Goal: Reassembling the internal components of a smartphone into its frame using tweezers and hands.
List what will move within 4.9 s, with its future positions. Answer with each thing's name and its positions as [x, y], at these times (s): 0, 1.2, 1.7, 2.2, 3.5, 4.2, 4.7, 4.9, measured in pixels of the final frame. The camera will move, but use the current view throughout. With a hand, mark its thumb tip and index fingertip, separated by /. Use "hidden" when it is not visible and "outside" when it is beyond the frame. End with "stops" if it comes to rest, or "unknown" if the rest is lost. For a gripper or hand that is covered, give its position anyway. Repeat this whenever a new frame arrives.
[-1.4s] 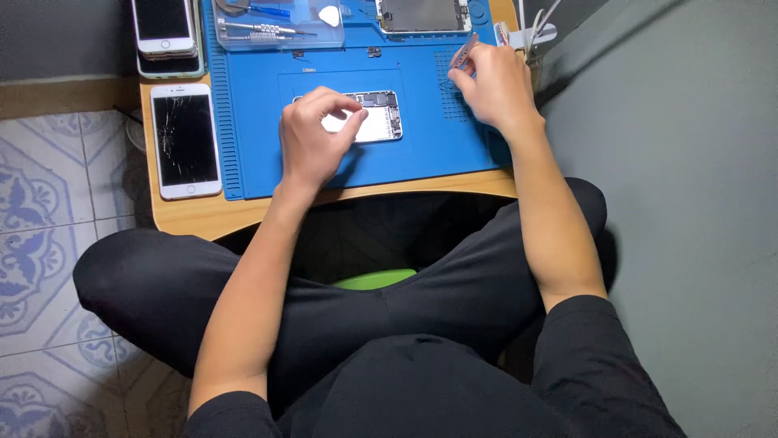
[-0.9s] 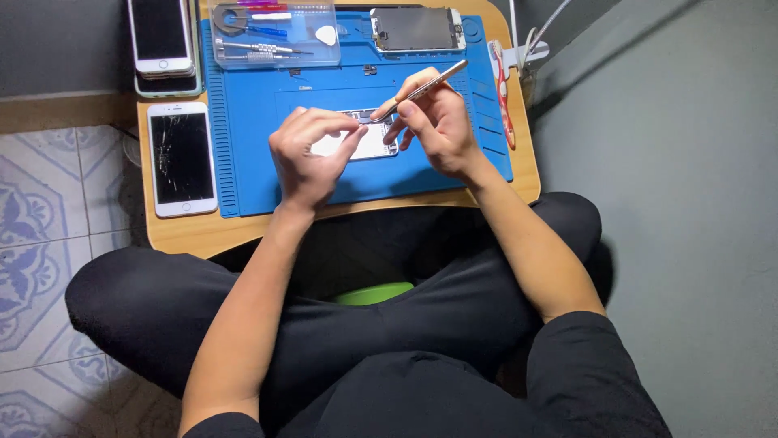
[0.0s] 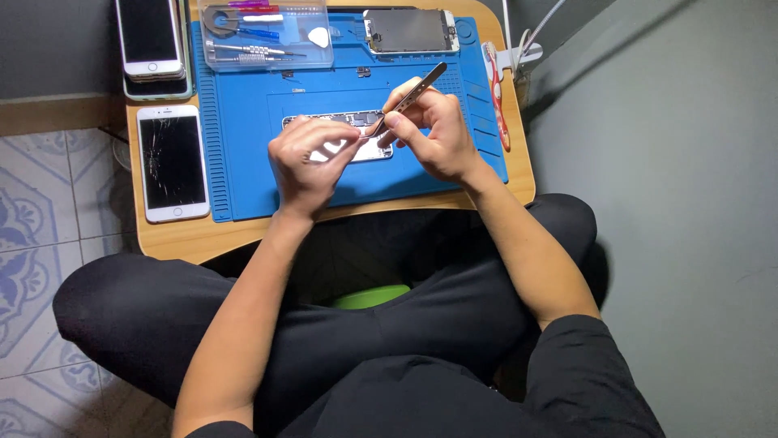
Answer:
curved metal tweezers: [408, 97] [408, 99] [406, 102] [404, 102] [428, 107] [429, 108] [466, 94] [477, 93]
left hand: [363, 130]/[360, 136] [363, 132]/[361, 138] [363, 133]/[362, 139] [366, 133]/[355, 135] [339, 140]/[342, 125] stops
right hand: [385, 118]/[381, 116] [387, 119]/[379, 118] [383, 120]/[376, 119] [383, 120]/[379, 120] [412, 114]/[414, 114] [411, 116]/[414, 115] [446, 91]/[441, 88] [461, 82]/[450, 76]

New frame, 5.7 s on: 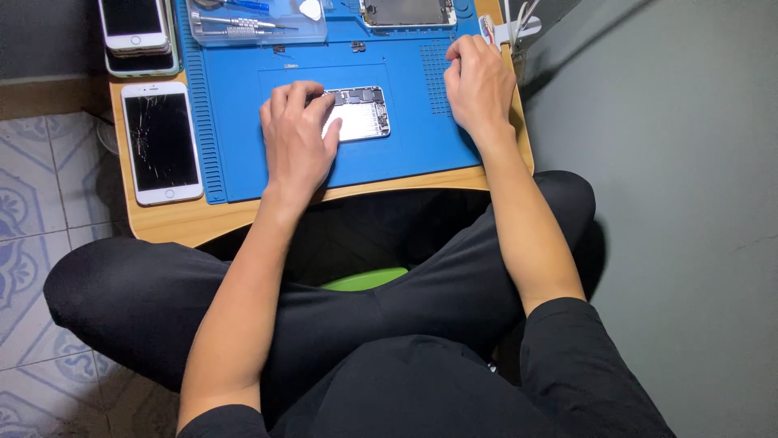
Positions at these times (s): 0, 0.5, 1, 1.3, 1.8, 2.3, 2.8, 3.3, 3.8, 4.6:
right hand: [461, 60]/[454, 58] [456, 71]/[451, 64] [453, 124]/[445, 116] [467, 285]/[478, 292] [456, 401]/[521, 434] [482, 412]/outside [510, 423]/[553, 437] [541, 435]/[556, 433] [575, 433]/[556, 422] [507, 436]/[538, 423]

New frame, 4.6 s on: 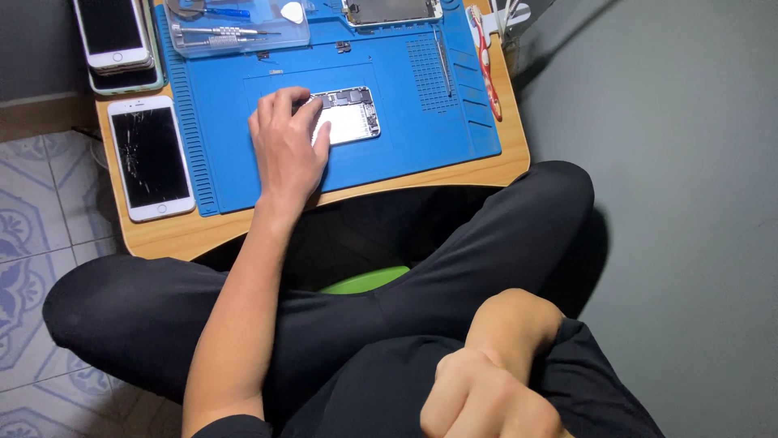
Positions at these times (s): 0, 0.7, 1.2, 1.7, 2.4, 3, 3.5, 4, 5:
small blue screwdriver: [222, 12] [222, 12] [222, 12] [222, 12] [222, 12] [222, 12] [292, 15] [380, 19] [368, 43]
left hand: [328, 123]/[320, 103] [327, 123]/[319, 102] [328, 122]/[321, 101] [329, 121]/[323, 100] [327, 107]/[330, 95] [319, 109]/[316, 93] stops
right hand: outside/[541, 424] [420, 391]/[430, 432] outside/[493, 418] [484, 102]/[471, 115] [413, 91]/[404, 93] [244, 8]/[249, 6] [249, 0]/outside [370, 24]/[370, 23] [360, 55]/[369, 31]

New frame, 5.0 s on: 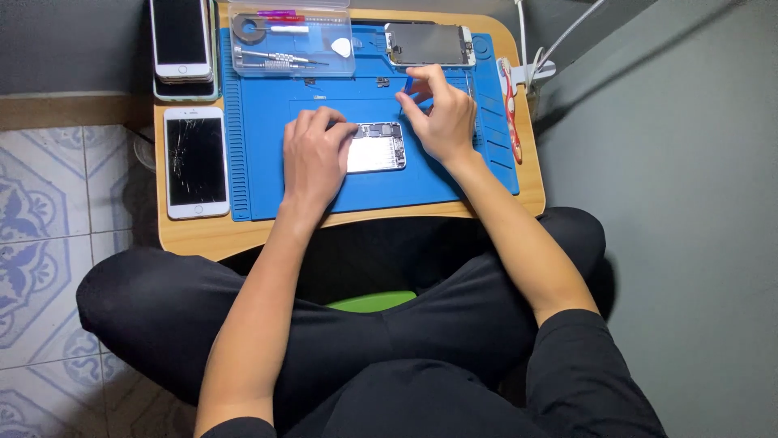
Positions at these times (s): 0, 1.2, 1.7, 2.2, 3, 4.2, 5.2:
small blue screwdriver: [408, 85] [374, 100] [373, 100] [363, 102] [364, 105] [366, 102] [368, 97]
right hand: [398, 94]/[410, 75] [367, 108]/[376, 87] [366, 110]/[375, 89] [355, 103]/[363, 97] [360, 106]/[357, 95] [361, 100]/[354, 85] [366, 96]/[355, 80]

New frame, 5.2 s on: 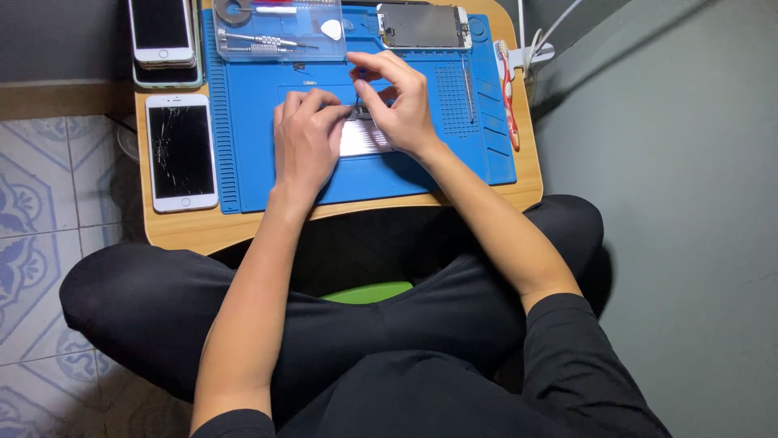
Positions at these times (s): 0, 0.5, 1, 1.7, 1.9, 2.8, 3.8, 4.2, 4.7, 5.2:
small blue screwdriver: [360, 80] [359, 80] [358, 84] [358, 83] [359, 82] [373, 68] [298, 21] [279, 19] [266, 25] [266, 25]
left hand: [344, 117]/[350, 111] [344, 118]/[350, 111] [344, 118]/[350, 112] [344, 117]/[348, 111] [344, 116]/[348, 113] [360, 114]/[354, 110] [355, 110]/[353, 111] [353, 105]/[355, 97] [358, 112]/[360, 107] [369, 125]/[368, 124]
right hand: [358, 79]/[346, 62] [359, 85]/[346, 61] [360, 84]/[345, 65] [358, 92]/[347, 63] [358, 93]/[349, 62] [360, 79]/[372, 47] [288, 19]/[298, 20] [268, 22]/[268, 16] [309, 23]/[304, 16] [464, 71]/[468, 74]

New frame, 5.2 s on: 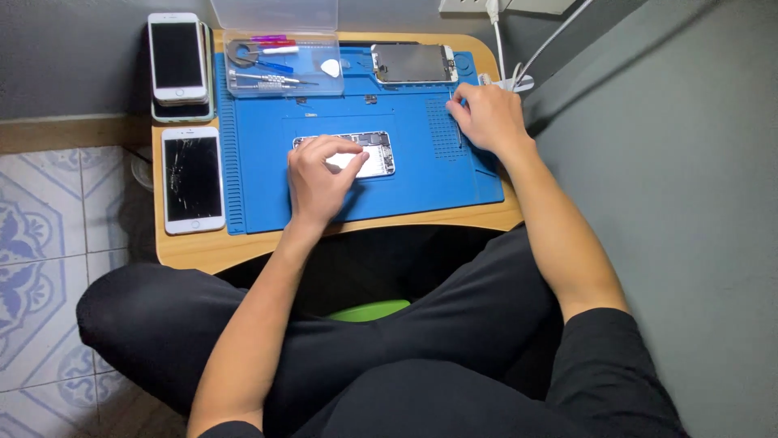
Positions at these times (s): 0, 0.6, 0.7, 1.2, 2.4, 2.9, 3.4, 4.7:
curved metal tweezers: [458, 124] [445, 129] [445, 135] [460, 100] [420, 115] [415, 120] [409, 126] [431, 132]
left hand: [366, 154]/[364, 153] [365, 150]/[362, 149] [364, 149]/[361, 149] [367, 154]/[363, 154] [373, 154]/[368, 153] [375, 155]/[368, 157] [371, 157]/[369, 160] [338, 160]/[334, 148]
right hand: [451, 104]/[456, 107] [452, 111]/[445, 117] [455, 107]/[445, 117] [445, 98]/[447, 98] [406, 121]/[400, 126] [396, 132]/[391, 140] [390, 138]/[386, 149] [420, 134]/[419, 143]

